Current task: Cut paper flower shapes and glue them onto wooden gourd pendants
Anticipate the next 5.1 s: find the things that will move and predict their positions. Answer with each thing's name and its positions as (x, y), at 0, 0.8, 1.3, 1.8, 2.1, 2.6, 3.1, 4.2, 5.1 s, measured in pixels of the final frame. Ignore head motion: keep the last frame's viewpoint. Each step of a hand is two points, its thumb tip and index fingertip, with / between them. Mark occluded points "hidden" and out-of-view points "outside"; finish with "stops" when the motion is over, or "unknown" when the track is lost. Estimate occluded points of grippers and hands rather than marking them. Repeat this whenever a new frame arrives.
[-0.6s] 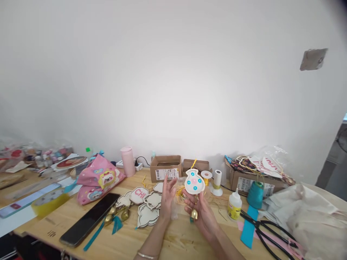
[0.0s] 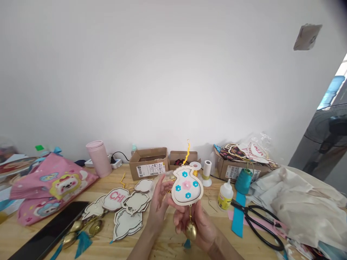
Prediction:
wooden gourd pendant with paper flowers, bell and tassel: (187, 186) (187, 191) (188, 195) (190, 191) (190, 193) (185, 191) (176, 184) (169, 193) (191, 225)
left hand: (168, 195)/(164, 174) (171, 191)/(174, 198) (174, 193)/(175, 194) (174, 194)/(175, 194) (172, 193)/(175, 192) (170, 190)/(173, 190) (153, 184)/(166, 175) (162, 179)/(162, 182) (192, 201)/(188, 208)
right hand: (198, 198)/(173, 208) (200, 205)/(173, 215) (202, 207)/(171, 225) (203, 208)/(169, 214) (202, 210)/(169, 217) (195, 207)/(172, 206) (178, 199)/(181, 185) (180, 211)/(180, 190) outside

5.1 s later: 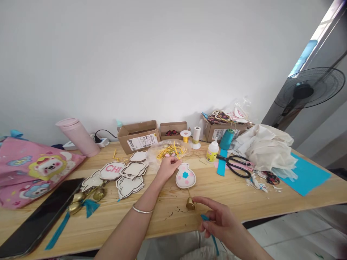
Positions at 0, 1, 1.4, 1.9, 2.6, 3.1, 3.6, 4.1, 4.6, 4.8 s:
left hand: (184, 160)/(182, 166) (182, 166)/(183, 170) (182, 167)/(183, 171) (170, 158)/(171, 165) (159, 162)/(162, 158) (170, 166)/(174, 164) (170, 169)/(174, 164) (166, 163)/(167, 167) (176, 167)/(177, 159) (176, 167)/(174, 159)
right hand: (202, 224)/(193, 199) (193, 191)/(185, 164) (193, 191)/(185, 164) (193, 191)/(185, 163) (192, 180)/(187, 161) (181, 156)/(177, 157) (172, 155)/(176, 156) (183, 154)/(180, 156) (179, 152)/(170, 148) (180, 150)/(176, 148)

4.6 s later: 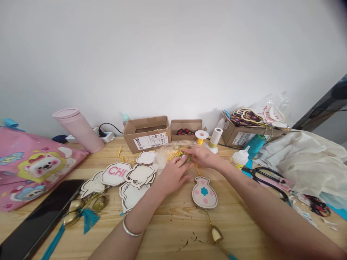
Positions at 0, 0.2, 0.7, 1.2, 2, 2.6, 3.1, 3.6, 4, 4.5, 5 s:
left hand: (190, 176)/(191, 165) (190, 175)/(187, 163) (189, 174)/(185, 163) (185, 164)/(185, 157) (191, 160)/(190, 166) (216, 170)/(212, 174) (209, 170)/(207, 175) (207, 170)/(207, 174) (210, 167)/(208, 173) unknown
right hand: (193, 156)/(182, 150) (195, 154)/(189, 150) (190, 156)/(190, 161) (189, 155)/(187, 156) (214, 169)/(210, 166) (215, 171)/(211, 169) (210, 170)/(208, 171) (209, 171)/(206, 171) (213, 169)/(208, 171) (218, 164)/(217, 170) (222, 167)/(216, 169)

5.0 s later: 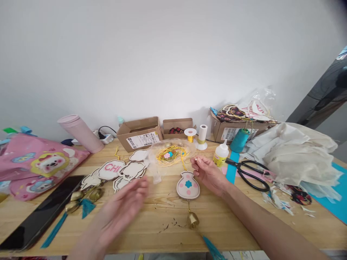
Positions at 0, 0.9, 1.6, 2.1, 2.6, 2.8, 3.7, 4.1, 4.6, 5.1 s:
white glue bottle with yellow label: (220, 155) (220, 155) (220, 153) (203, 149) (214, 141) (212, 143) (210, 141) (209, 149) (199, 160) (198, 160)
right hand: (197, 159)/(194, 163) (200, 163)/(196, 153) (214, 154)/(215, 145) (206, 159)/(204, 143) (215, 148)/(219, 136) (213, 145)/(217, 139) (218, 139)/(213, 143) (210, 145)/(205, 145) (189, 170)/(192, 159) (188, 169)/(193, 158)

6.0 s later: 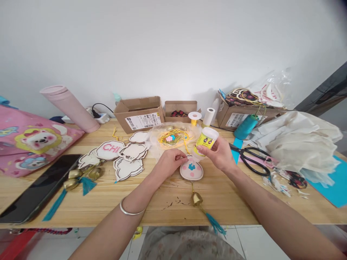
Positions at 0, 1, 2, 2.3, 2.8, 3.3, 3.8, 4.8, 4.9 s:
white glue bottle with yellow label: (205, 141) (205, 142) (204, 144) stops
right hand: (196, 147)/(200, 137) (195, 148)/(200, 139) (193, 152)/(197, 142) (192, 155)/(196, 145) (191, 157)/(195, 147) (192, 155)/(196, 146) stops

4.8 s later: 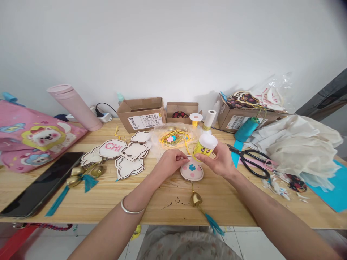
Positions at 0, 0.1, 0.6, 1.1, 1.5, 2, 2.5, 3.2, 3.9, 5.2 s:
left hand: (188, 159)/(187, 162) (188, 160)/(187, 162) (188, 160)/(187, 162) (188, 160)/(187, 162) (188, 160)/(187, 162) (189, 159)/(187, 161) (189, 160)/(188, 162) (192, 164)/(192, 164) (194, 166)/(196, 166) (173, 145)/(184, 144)
right hand: (194, 155)/(197, 144) (193, 155)/(197, 145) (193, 155)/(196, 145) (194, 155)/(198, 144) (194, 153)/(199, 144) (204, 141)/(205, 135) (201, 140)/(202, 139) (210, 133)/(207, 136) stops

